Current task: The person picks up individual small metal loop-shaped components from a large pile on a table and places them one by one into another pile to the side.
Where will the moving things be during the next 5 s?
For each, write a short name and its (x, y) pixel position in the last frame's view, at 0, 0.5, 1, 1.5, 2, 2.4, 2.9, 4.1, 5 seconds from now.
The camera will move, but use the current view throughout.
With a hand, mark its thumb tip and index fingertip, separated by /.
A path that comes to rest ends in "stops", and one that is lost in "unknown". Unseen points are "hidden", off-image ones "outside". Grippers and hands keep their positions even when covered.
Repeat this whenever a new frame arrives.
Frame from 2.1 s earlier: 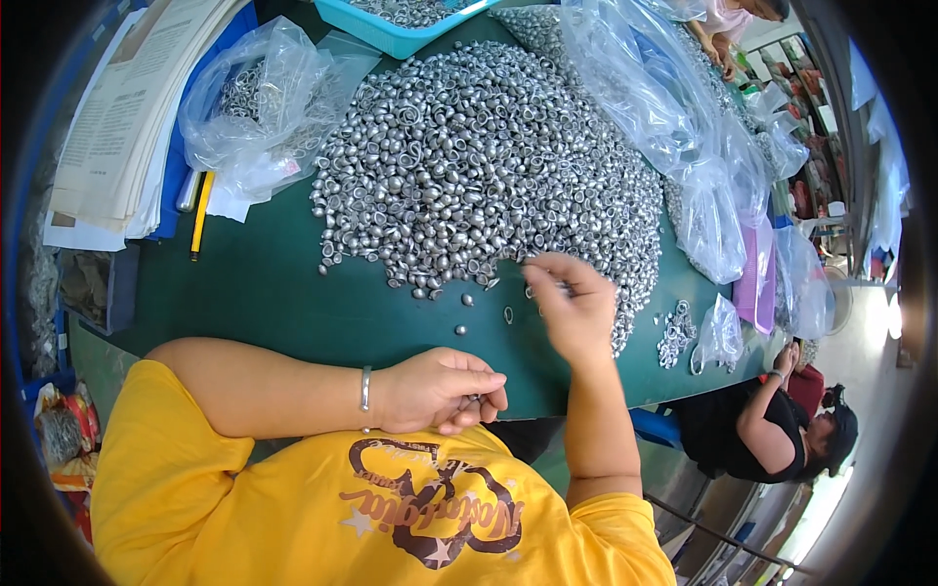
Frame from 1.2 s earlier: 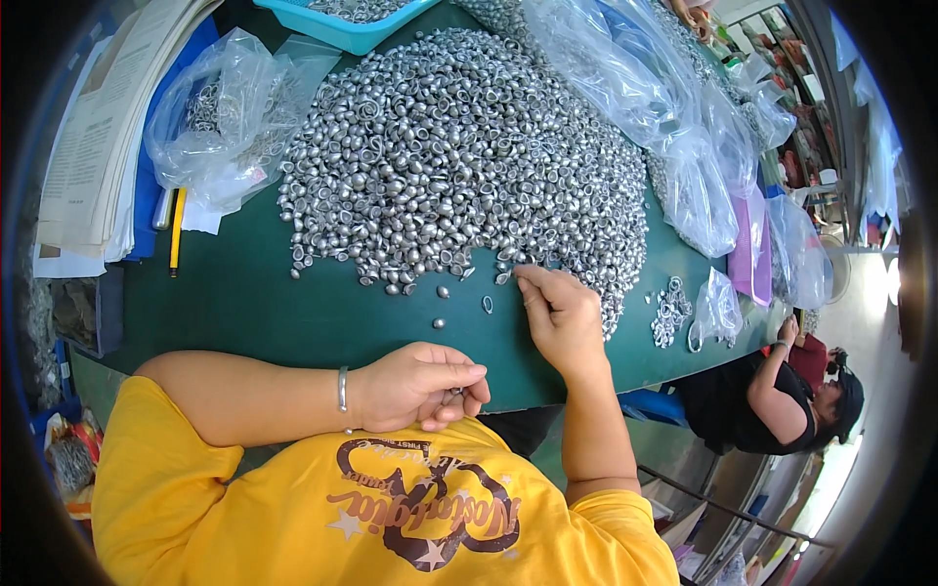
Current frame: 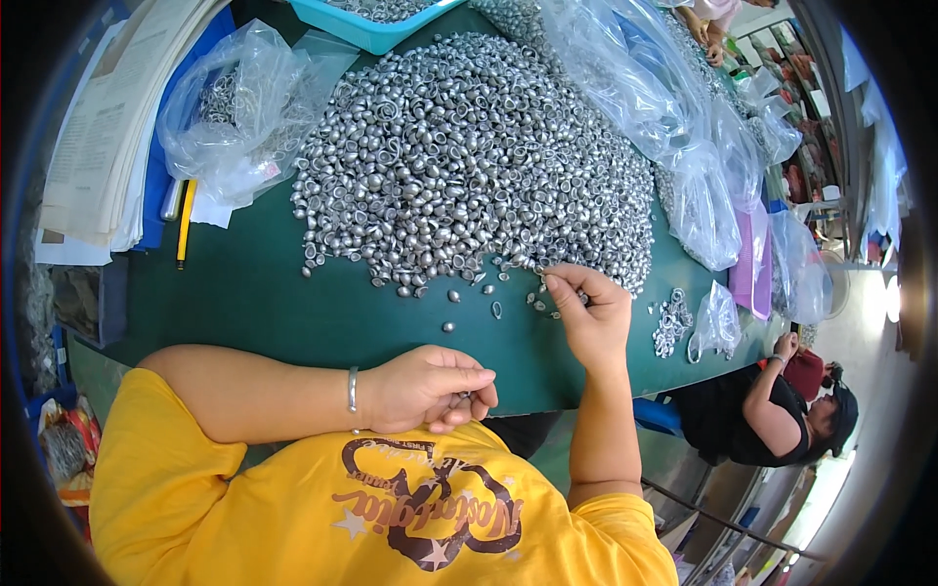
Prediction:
small bunch of silver metal caps: (583, 297) hidden hidden hidden hidden hidden (746, 225) hidden hidden
right hand: (547, 282)/(545, 274) (514, 283)/(517, 274) (504, 267)/(510, 260) (543, 298)/(547, 289) (549, 291)/(554, 287) (561, 287)/(562, 288) (768, 215)/(755, 213) (563, 278)/(568, 274) (608, 282)/(601, 283)

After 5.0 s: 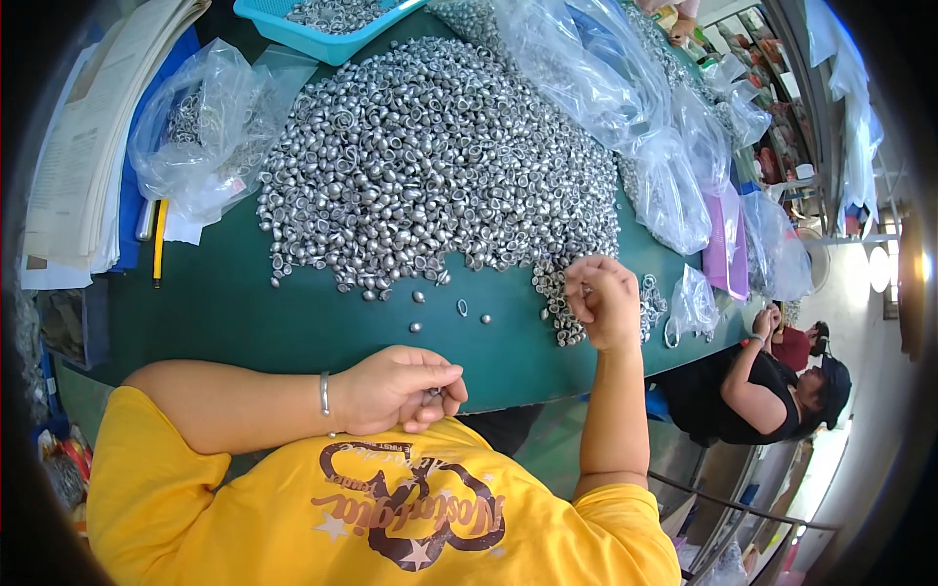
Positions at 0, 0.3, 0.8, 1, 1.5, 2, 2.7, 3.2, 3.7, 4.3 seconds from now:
right hand: (573, 272)/(566, 274) (559, 277)/(557, 276) (547, 295)/(551, 291) (574, 289)/(571, 294) (525, 292)/(527, 289) (551, 277)/(551, 277) (729, 204)/(719, 197) (488, 335)/(489, 320) (437, 302)/(434, 289) (492, 267)/(486, 271)

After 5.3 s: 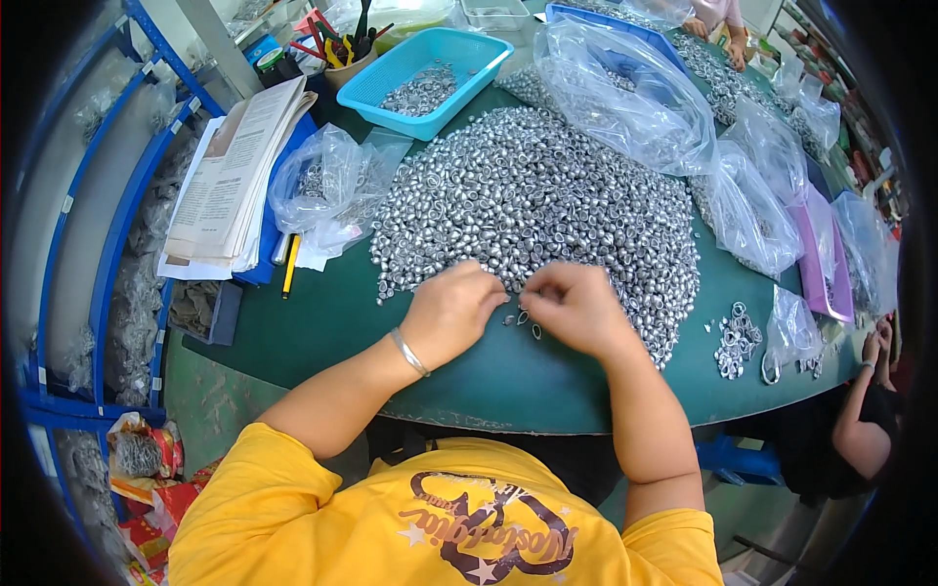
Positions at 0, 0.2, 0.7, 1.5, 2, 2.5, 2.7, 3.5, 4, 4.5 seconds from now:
handful of silver metal caps: hidden (444, 282) hidden hidden hidden hidden hidden hidden (463, 316) (406, 342)
left hand: (498, 294)/(495, 292) (465, 265)/(470, 263) (506, 317)/(505, 311) (450, 272)/(459, 273) (482, 315)/(485, 304) (478, 315)/(483, 305) (484, 331)/(486, 320) (500, 325)/(502, 317) (501, 328)/(500, 317) (454, 359)/(450, 346)
right hand: (540, 292)/(541, 289) (550, 277)/(550, 281) (554, 277)/(553, 274) (584, 275)/(582, 273) (558, 304)/(559, 297) (580, 265)/(573, 268) (509, 305)/(504, 293) (579, 228)/(561, 236) (587, 462)/(582, 457) (496, 398)/(492, 382)

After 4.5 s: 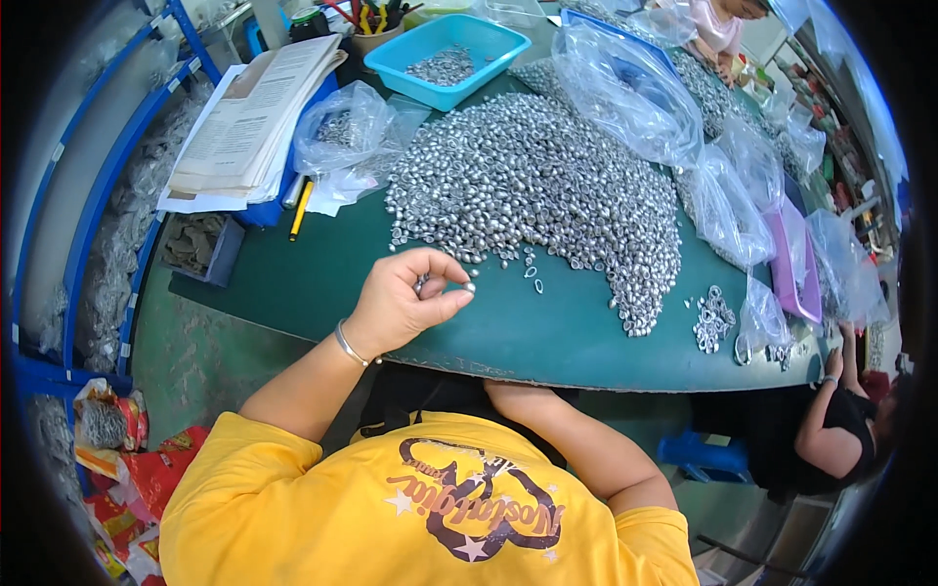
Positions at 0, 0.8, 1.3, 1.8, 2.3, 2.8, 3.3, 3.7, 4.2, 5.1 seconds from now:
handful of silver metal caps: (422, 283) hidden hidden hidden (435, 267) (399, 238) (422, 267) (411, 229) hidden hidden
left hand: (467, 302)/(465, 288) (462, 263)/(464, 257) (465, 265)/(465, 261) (473, 285)/(475, 278) (473, 277)/(472, 269) (411, 213)/(421, 231) (450, 261)/(450, 258) (450, 225)/(446, 225) (469, 265)/(469, 258) (471, 278)/(470, 272)
right hand: (487, 360)/(482, 346) (501, 301)/(502, 294) (507, 257)/(504, 254) (498, 274)/(495, 263) (490, 258)/(486, 244) (530, 240)/(522, 244) (522, 254)/(518, 248) (512, 258)/(505, 240) (521, 256)/(516, 246) (531, 258)/(527, 254)

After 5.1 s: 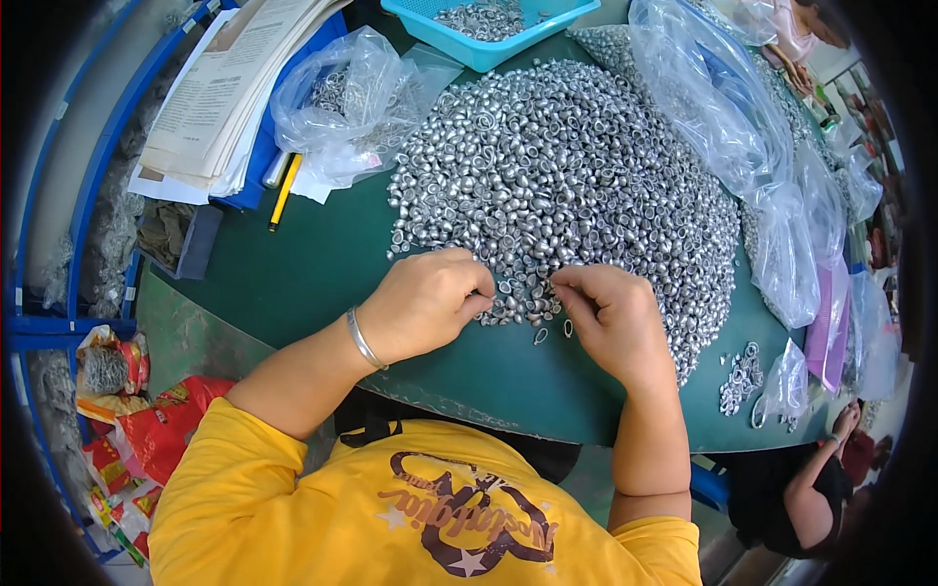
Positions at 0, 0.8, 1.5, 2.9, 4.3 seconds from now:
handful of silver metal caps: hidden (430, 281) hidden hidden (470, 250)
small bunch of silver metal caps: hidden (628, 303) hidden hidden (598, 291)
left hand: (486, 300)/(485, 293) (466, 241)/(478, 250) (501, 296)/(507, 288) (517, 288)/(515, 280) (501, 250)/(507, 258)
right hand: (565, 289)/(561, 282) (617, 274)/(606, 272) (547, 303)/(548, 298) (596, 267)/(587, 271) (607, 259)/(596, 276)

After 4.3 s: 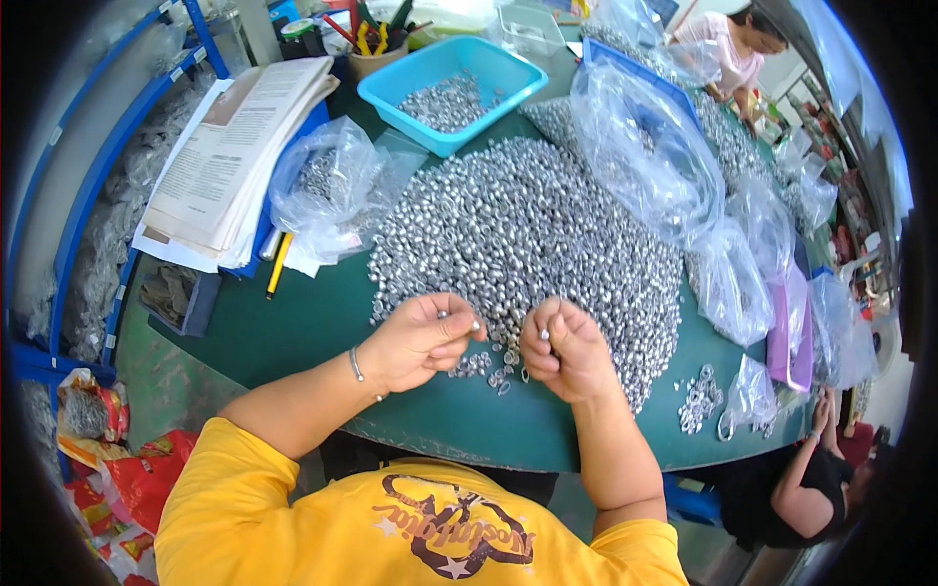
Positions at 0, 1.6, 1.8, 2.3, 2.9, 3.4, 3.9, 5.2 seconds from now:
handful of silver metal caps: (443, 315) (438, 320) (440, 320) (430, 348) (433, 316) (432, 317) (432, 317) (453, 334)
small bunch of silver metal caps: (548, 341) (567, 328) (584, 338) (587, 340) (591, 343) hidden hidden (546, 360)
left hand: (467, 314)/(473, 320) (462, 315)/(473, 317) (465, 316)/(475, 322) (460, 309)/(473, 313) (458, 308)/(465, 311) (458, 307)/(467, 314) (456, 306)/(465, 313) (485, 334)/(489, 334)
right hand: (554, 315)/(546, 329) (573, 326)/(563, 322) (593, 311)/(584, 312) (510, 385)/(510, 377) (604, 320)/(590, 326) (520, 374)/(520, 369) (513, 373)/(511, 366) (505, 358)/(505, 350)

